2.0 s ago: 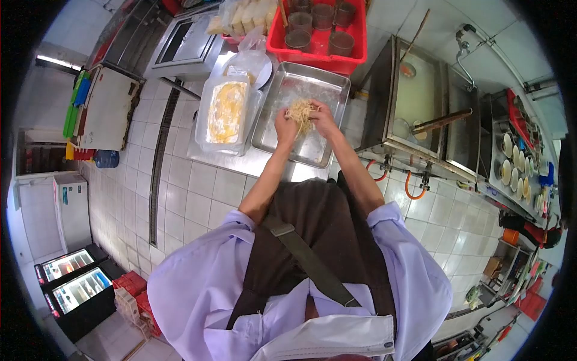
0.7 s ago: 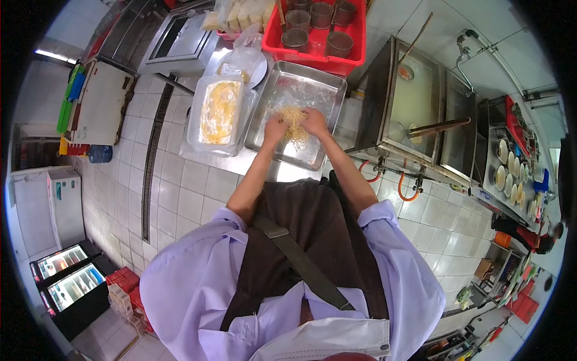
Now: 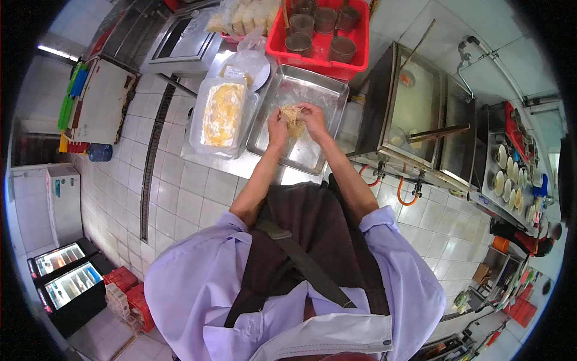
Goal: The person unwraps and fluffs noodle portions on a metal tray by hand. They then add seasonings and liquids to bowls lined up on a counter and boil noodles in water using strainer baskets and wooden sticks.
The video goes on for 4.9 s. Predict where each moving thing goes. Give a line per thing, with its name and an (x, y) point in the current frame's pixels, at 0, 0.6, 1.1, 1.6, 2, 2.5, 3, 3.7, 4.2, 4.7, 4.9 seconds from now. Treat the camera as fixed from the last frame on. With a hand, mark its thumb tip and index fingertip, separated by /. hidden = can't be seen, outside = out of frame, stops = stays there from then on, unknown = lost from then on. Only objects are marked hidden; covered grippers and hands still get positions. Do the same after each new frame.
portion of yellow noodles: (291, 118) (288, 123) (278, 130) (317, 114) (312, 18) (320, 104) (378, 177) (434, 146) (453, 134) hidden hidden
strainer basket with wooden handle: (298, 43) (298, 43) (298, 43) (306, 41) (306, 45) (307, 91) (364, 152) (436, 116) (431, 125) (438, 131) (441, 132)
left hand: (290, 114)/(290, 106) (289, 126)/(282, 107) (277, 76)/(264, 57) outside outside (283, 4)/(284, 9) (412, 88)/(401, 88) (453, 71)/(453, 81) (450, 100)/(449, 102) (465, 104)/(462, 110) (467, 124)/(465, 122)
right hand: (299, 111)/(296, 104) (289, 131)/(290, 104) (283, 133)/(275, 122) (323, 97)/(314, 99) (310, 22)/(305, 15) (323, 83)/(334, 59) (360, 161)/(367, 148) (449, 138)/(449, 134) (452, 230)/(452, 229) (481, 188)/(479, 190) (484, 188)/(479, 191)

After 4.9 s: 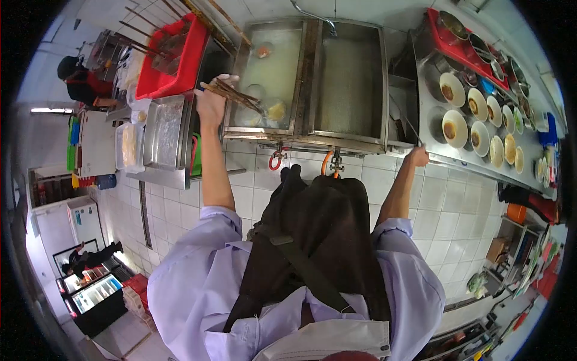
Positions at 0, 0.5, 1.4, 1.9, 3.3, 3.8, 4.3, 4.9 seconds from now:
portion of yellow noodles: hidden hidden (248, 102) (259, 104) (236, 104) (232, 104) hidden hidden
strainer basket with wooden handle: (253, 94) (259, 94) (261, 96) (265, 97) (259, 95) (259, 96) (263, 98) (264, 95)
long thin metal tongs: (411, 129) (407, 108) (268, 135) (285, 127) (262, 112) (244, 108) (251, 102) (266, 99)
left hand: (206, 80)/(227, 74) (247, 72)/(243, 80) (239, 110)/(242, 119) (246, 112)/(246, 121) (256, 127)/(248, 138) (263, 130)/(257, 140) (256, 125)/(248, 136) (250, 112)/(244, 104)
right hand: (425, 142)/(419, 148) (419, 106)/(415, 106) (288, 137)/(289, 134) (288, 122)/(290, 122) (286, 105)/(288, 108) (251, 101)/(254, 100) (262, 92)/(266, 93) (280, 89)/(282, 91)

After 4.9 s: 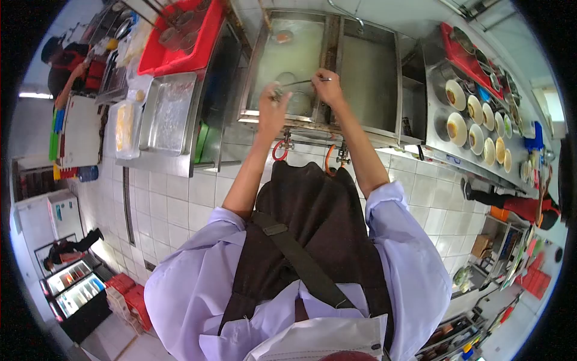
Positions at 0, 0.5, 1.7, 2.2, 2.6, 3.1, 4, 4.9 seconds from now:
strainer basket with wooden handle: (300, 103) (305, 99) (299, 99) (296, 95) (298, 94) (300, 86) stops
long thin metal tongs: (302, 82) (425, 134) hidden hidden hidden hidden hidden hidden
left hand: (290, 91)/(283, 83) (269, 57)/(273, 68) (297, 109)/(295, 105) (266, 121)/(269, 116) (257, 135)/(260, 129) (251, 124)/(259, 120) (255, 114)/(262, 113) (246, 119)/(256, 115)
right hand: (316, 74)/(317, 76) (434, 144)/(431, 144) (279, 90)/(273, 92) (275, 100)/(271, 99) (283, 109)/(283, 112) (302, 97)/(297, 102) (310, 97)/(304, 101) (315, 95)/(309, 100)

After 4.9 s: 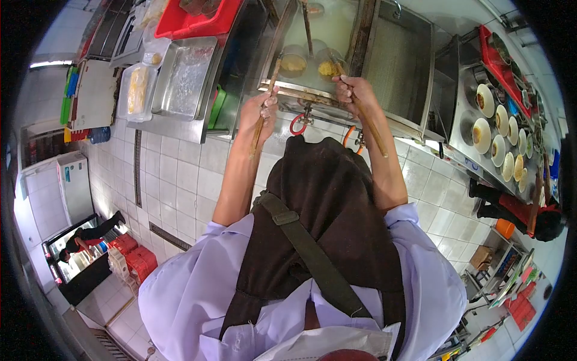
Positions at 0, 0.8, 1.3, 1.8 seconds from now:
strainer basket with wooden handle: (292, 61) (291, 67) (292, 69) (304, 73)
left hand: (267, 89)/(277, 86) (261, 85)/(276, 83) (265, 90)/(278, 85) (282, 106)/(290, 106)
right hand: (343, 73)/(336, 77) (355, 63)/(341, 66) (355, 64)/(340, 67) (331, 82)/(328, 90)

